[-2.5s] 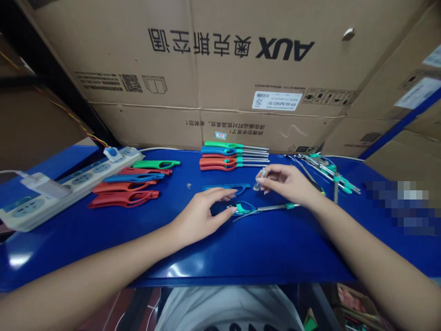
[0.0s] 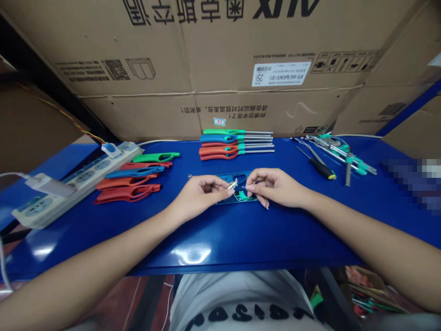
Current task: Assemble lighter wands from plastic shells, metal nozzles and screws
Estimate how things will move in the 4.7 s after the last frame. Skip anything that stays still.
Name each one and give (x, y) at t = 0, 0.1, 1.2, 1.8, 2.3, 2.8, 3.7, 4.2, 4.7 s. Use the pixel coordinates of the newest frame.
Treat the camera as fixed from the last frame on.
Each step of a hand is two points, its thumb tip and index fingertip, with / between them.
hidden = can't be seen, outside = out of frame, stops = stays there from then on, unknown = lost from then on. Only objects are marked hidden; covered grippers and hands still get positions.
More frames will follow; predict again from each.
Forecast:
small clear gas canister: (229, 187) (230, 187) (229, 194) (229, 195) (230, 194) (233, 191) (234, 193) (233, 191) (234, 194)
left hand: (238, 193)/(232, 190) (237, 194)/(232, 191) (237, 199)/(234, 194) (238, 199)/(234, 195) (239, 199)/(236, 194) (239, 198)/(238, 191) (241, 199)/(241, 194) (239, 198)/(239, 192) (240, 201)/(241, 196)

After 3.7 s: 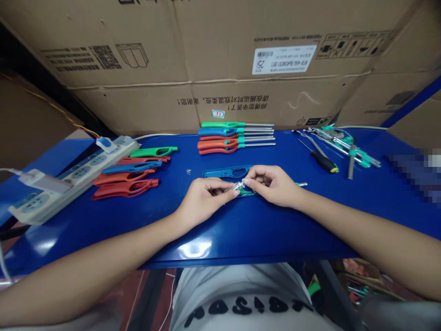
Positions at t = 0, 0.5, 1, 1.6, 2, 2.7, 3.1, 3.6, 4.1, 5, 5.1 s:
small clear gas canister: (234, 188) (233, 185) (234, 189) (221, 189) (220, 194) stops
left hand: (240, 193)/(240, 188) (238, 193)/(238, 186) (239, 195)/(240, 190) (229, 193)/(227, 189) (226, 201)/(227, 195) (227, 198)/(229, 198) (227, 200)/(228, 198) (226, 196)/(230, 196) (227, 198)/(227, 196) (226, 198)/(227, 188) (231, 203)/(232, 188)
right hand: (241, 183)/(247, 186) (242, 178)/(248, 184) (241, 184)/(248, 187) (247, 167)/(249, 176) (246, 171)/(248, 178) (245, 184)/(240, 186) (246, 198)/(234, 196) (245, 195)/(235, 194) (246, 195)/(235, 192) (253, 192)/(251, 194) (252, 191)/(251, 194)

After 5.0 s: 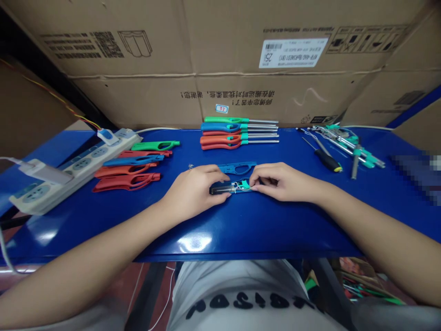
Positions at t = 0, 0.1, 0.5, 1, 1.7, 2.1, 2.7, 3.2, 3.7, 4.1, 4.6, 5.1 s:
left hand: (228, 194)/(229, 184) (234, 199)/(235, 184) (237, 205)/(249, 193) (237, 204)/(248, 193) (238, 203)/(250, 192) (237, 200)/(250, 192) (238, 201)/(248, 192) (234, 196)/(248, 191) (233, 193)/(240, 188) (229, 192)/(226, 190) (225, 181)/(235, 167) (227, 182)/(226, 170)
right hand: (255, 189)/(254, 190) (255, 188)/(253, 191) (257, 188)/(250, 188) (262, 189)/(251, 187) (259, 188)/(249, 188) (259, 188)/(250, 187) (262, 187)/(252, 187) (261, 186)/(255, 189) (261, 171)/(248, 169) (261, 174)/(258, 174) (256, 169)/(257, 166) (264, 185)/(266, 184)

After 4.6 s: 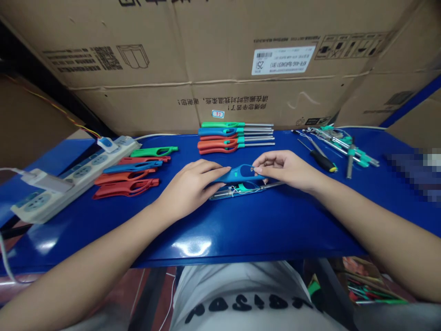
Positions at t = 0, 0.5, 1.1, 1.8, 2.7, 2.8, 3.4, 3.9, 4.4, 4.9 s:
blue plastic shell half: (236, 175) (226, 173) (229, 176) (228, 178) (229, 179) (229, 177) (226, 175) stops
left hand: (222, 184)/(231, 170) (224, 185)/(223, 173) (224, 188)/(226, 176) (224, 189)/(225, 178) (225, 190)/(227, 178) (225, 189)/(227, 176) (225, 185)/(225, 182) (232, 196)/(228, 193) stops
right hand: (252, 172)/(253, 169) (260, 187)/(263, 186) (266, 187)/(268, 193) (264, 192)/(266, 196) (251, 195)/(255, 192) (251, 195)/(256, 192) (249, 195)/(254, 191) stops

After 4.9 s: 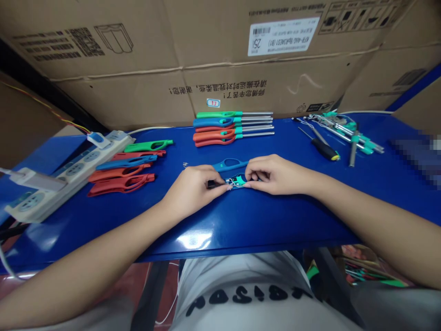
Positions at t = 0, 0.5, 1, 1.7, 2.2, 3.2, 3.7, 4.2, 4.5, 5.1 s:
left hand: (230, 187)/(226, 187) (231, 189)/(226, 188) (232, 189)/(228, 179) (234, 198)/(243, 188) (233, 198)/(243, 186) (228, 191)/(242, 187) (227, 190)/(242, 187) (228, 189)/(241, 188) (230, 192)/(243, 185) (224, 176)/(232, 170)

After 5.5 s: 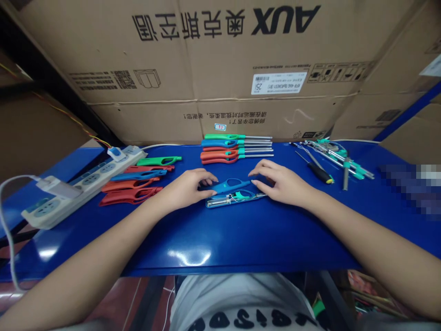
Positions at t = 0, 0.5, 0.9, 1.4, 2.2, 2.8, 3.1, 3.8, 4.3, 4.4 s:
blue lighter body with metal nozzle and green trigger: (245, 195) (245, 195) (245, 195) (245, 199) (245, 198) (244, 195) (245, 193) (249, 185) (255, 192) (256, 193)
blue plastic shell half: (226, 186) (229, 179) (233, 183) (232, 196) (233, 197) (234, 193) (236, 191) (238, 184) (240, 189) (241, 191)
left hand: (217, 192)/(218, 184) (221, 184)/(218, 179) (226, 196)/(227, 182) (222, 208)/(221, 196) (223, 207)/(224, 196) (224, 201)/(223, 195) (228, 199)/(224, 197) (230, 198)/(231, 183) (232, 200)/(236, 180) (233, 200)/(236, 187)
right hand: (255, 183)/(249, 178) (252, 185)/(246, 176) (257, 187)/(254, 183) (256, 200)/(257, 197) (259, 200)/(258, 197) (254, 199)/(259, 194) (256, 193)/(260, 193) (260, 186)/(258, 183) (257, 186)/(269, 193) (257, 187)/(265, 194)

